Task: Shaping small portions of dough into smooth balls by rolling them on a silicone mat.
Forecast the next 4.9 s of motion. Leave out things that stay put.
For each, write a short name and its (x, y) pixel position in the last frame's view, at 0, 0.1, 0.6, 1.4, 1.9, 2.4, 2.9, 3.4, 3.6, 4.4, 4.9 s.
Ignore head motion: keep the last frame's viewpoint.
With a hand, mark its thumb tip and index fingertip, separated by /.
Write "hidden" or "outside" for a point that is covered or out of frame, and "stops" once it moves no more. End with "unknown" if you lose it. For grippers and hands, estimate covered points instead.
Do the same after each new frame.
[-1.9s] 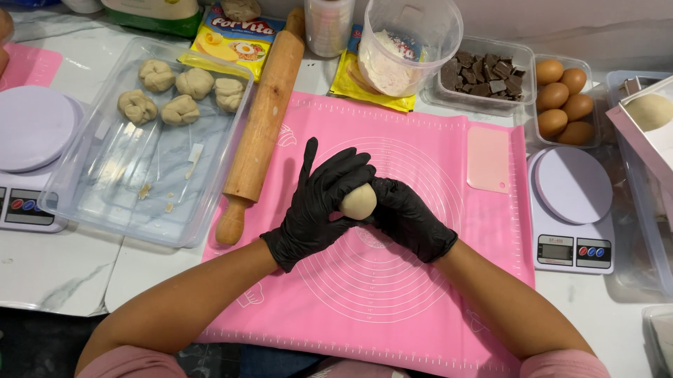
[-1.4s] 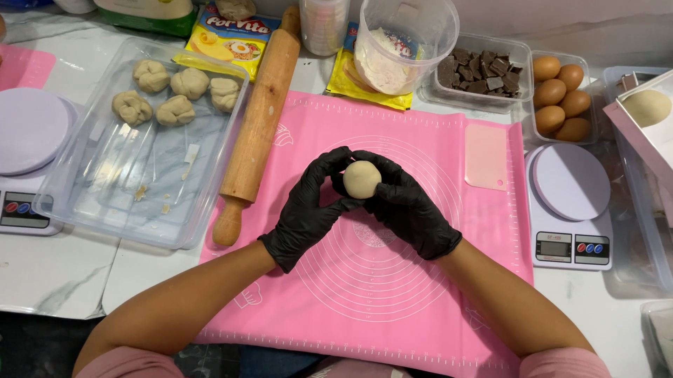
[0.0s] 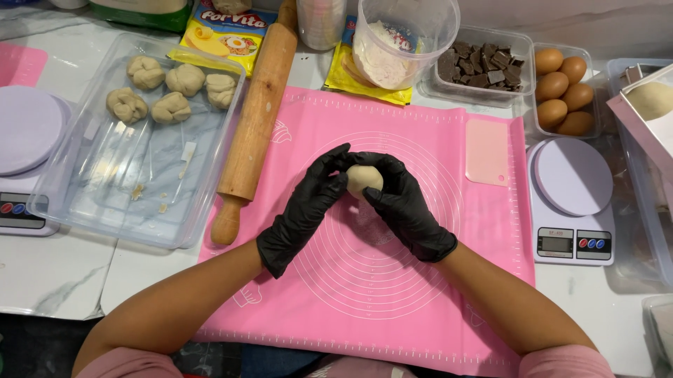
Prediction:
smooth dough ball: (364, 181) (364, 182) (356, 189) (366, 207) (365, 209) (365, 207) (361, 205) (358, 202) (357, 202) (359, 201) (361, 197)
left hand: (344, 175)/(345, 144) (361, 182)/(358, 152) (362, 196)/(358, 176) (375, 228)/(373, 196) (373, 229)/(370, 194) (373, 223)/(370, 187) (368, 200)/(368, 194) (364, 199)/(368, 183) (359, 197)/(363, 188) (360, 202)/(364, 190) (363, 201)/(364, 189)
right hand: (359, 185)/(361, 149) (351, 194)/(362, 155) (343, 211)/(344, 154) (357, 194)/(345, 162) (341, 217)/(341, 179) (345, 201)/(343, 170) (333, 202)/(335, 172) (334, 228)/(338, 177) (332, 233)/(336, 174) (330, 214)/(342, 177) (332, 201)/(340, 170)

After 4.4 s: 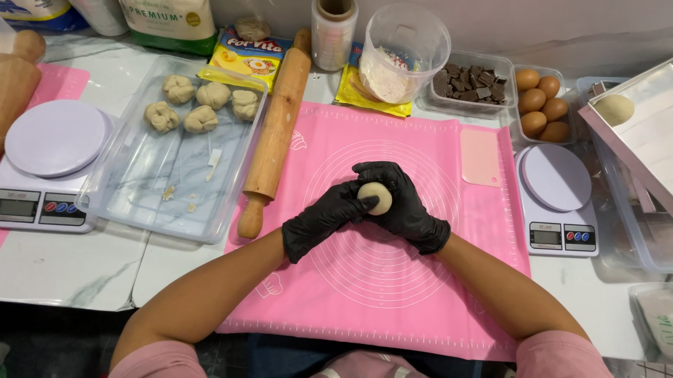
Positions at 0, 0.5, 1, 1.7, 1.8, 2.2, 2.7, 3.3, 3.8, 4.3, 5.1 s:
smooth dough ball: (374, 197) (376, 193) (394, 179) (413, 158) (414, 160) stops
left hand: (374, 198)/(377, 189) (376, 199)/(376, 189) (390, 178)/(385, 163) (418, 160)/(412, 144) (414, 158)/(411, 143) (408, 152)/(410, 148) (410, 155)/(409, 148) (420, 174)/(412, 150) (420, 170)/(413, 148) (423, 169)/(415, 141) (422, 181)/(414, 154)
right hand: (350, 208)/(360, 175) (353, 194)/(360, 168) (372, 184)/(384, 156) (390, 175)/(398, 141) (390, 176)/(399, 141) (394, 172)/(399, 138) (386, 180)/(403, 139) (397, 165)/(401, 138) (398, 166)/(401, 134) (389, 181)/(397, 143) (396, 172)/(401, 137)

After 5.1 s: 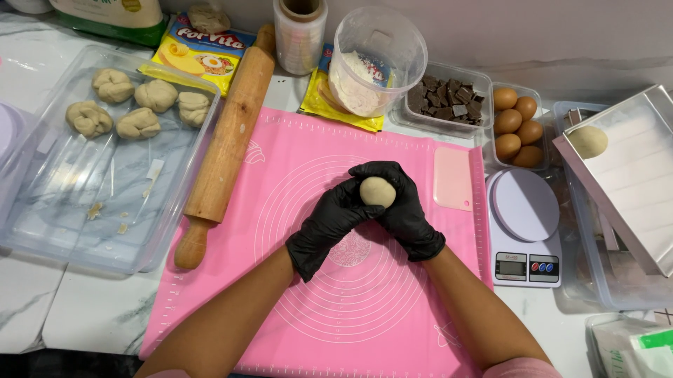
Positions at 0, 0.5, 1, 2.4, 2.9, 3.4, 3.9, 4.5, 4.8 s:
smooth dough ball: (377, 192) (376, 195) (378, 192) (376, 195) (378, 195) (367, 189) (590, 145) (649, 135) (626, 130)
left hand: (383, 210)/(377, 178) (389, 216)/(378, 171) (376, 197)/(373, 171) (369, 188)/(365, 182) (374, 192)/(372, 181) (370, 195)/(365, 177) (372, 198)/(379, 171) (377, 208)/(386, 188) (377, 209)/(387, 189)
right hand: (355, 201)/(362, 162) (355, 192)/(359, 159) (354, 194)/(362, 169) (343, 212)/(361, 154) (348, 194)/(359, 159) (349, 216)/(360, 167) (542, 160)/(584, 116) (627, 145)/(633, 117) (615, 145)/(623, 113)

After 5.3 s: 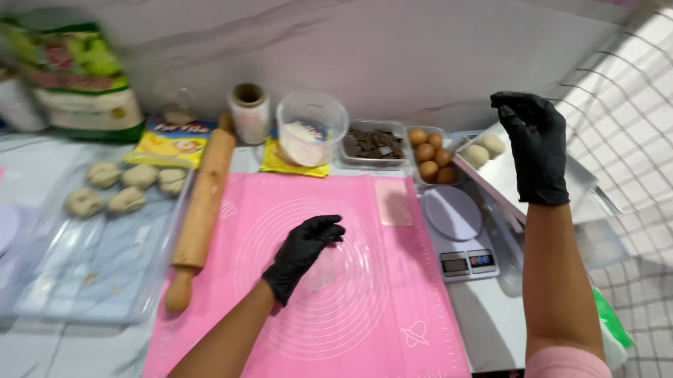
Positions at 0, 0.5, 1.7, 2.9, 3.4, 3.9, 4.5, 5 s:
lumpy dough portion: (126, 201) hidden (313, 250) hidden hidden (319, 261) stops
pink silicone baking mat: (316, 271) (316, 271) (316, 271) (316, 271) (316, 271) (316, 271) (316, 271) (322, 259)
left hand: (338, 233)/(340, 216) (171, 176)/(169, 159) (318, 261)/(316, 233) (242, 219)/(247, 196) (252, 220)/(261, 201) (272, 202)/(269, 188) (257, 159)/(256, 166) (258, 151)/(256, 150)
right hand: (493, 107)/(496, 92) (323, 207)/(317, 201) (320, 222)/(316, 215) (277, 238)/(278, 189) (289, 271)/(281, 229) (405, 187)/(400, 178) (406, 171)/(411, 169) (390, 172)/(393, 169)

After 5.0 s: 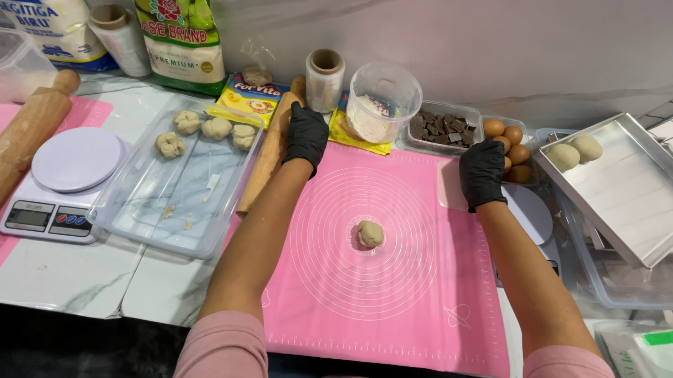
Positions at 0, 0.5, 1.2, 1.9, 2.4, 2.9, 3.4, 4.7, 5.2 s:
lumpy dough portion: (370, 234) (370, 234) (366, 234) (363, 234) (355, 232) (361, 222) (367, 212) hidden (352, 236)
left hand: (315, 122)/(314, 120) (328, 188)/(337, 162) (322, 200)/(320, 168) (320, 198)/(319, 169) stops
right hand: (447, 158)/(451, 155) (385, 185)/(379, 170) (309, 232)/(326, 170) (361, 253)/(343, 217) (344, 248)/(350, 227) (337, 213)/(343, 163) (349, 200)/(362, 150) (357, 239)/(340, 221) (348, 253)/(349, 231)

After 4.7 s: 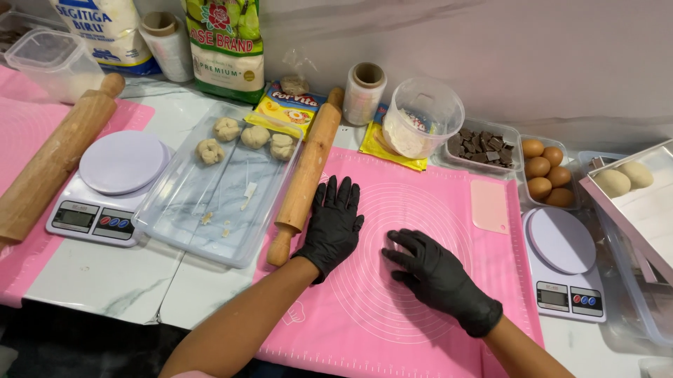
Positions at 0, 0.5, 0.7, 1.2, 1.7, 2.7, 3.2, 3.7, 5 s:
lumpy dough portion: hidden (398, 266) hidden hidden hidden hidden (409, 258) (406, 254) hidden
right hand: (399, 267)/(384, 248) (387, 280)/(390, 257) (383, 261)/(388, 259) (400, 278)/(368, 240) (353, 275)/(357, 215) (355, 285)/(354, 221) (407, 283)/(395, 264) (396, 254)/(390, 222) (377, 228)/(392, 182)

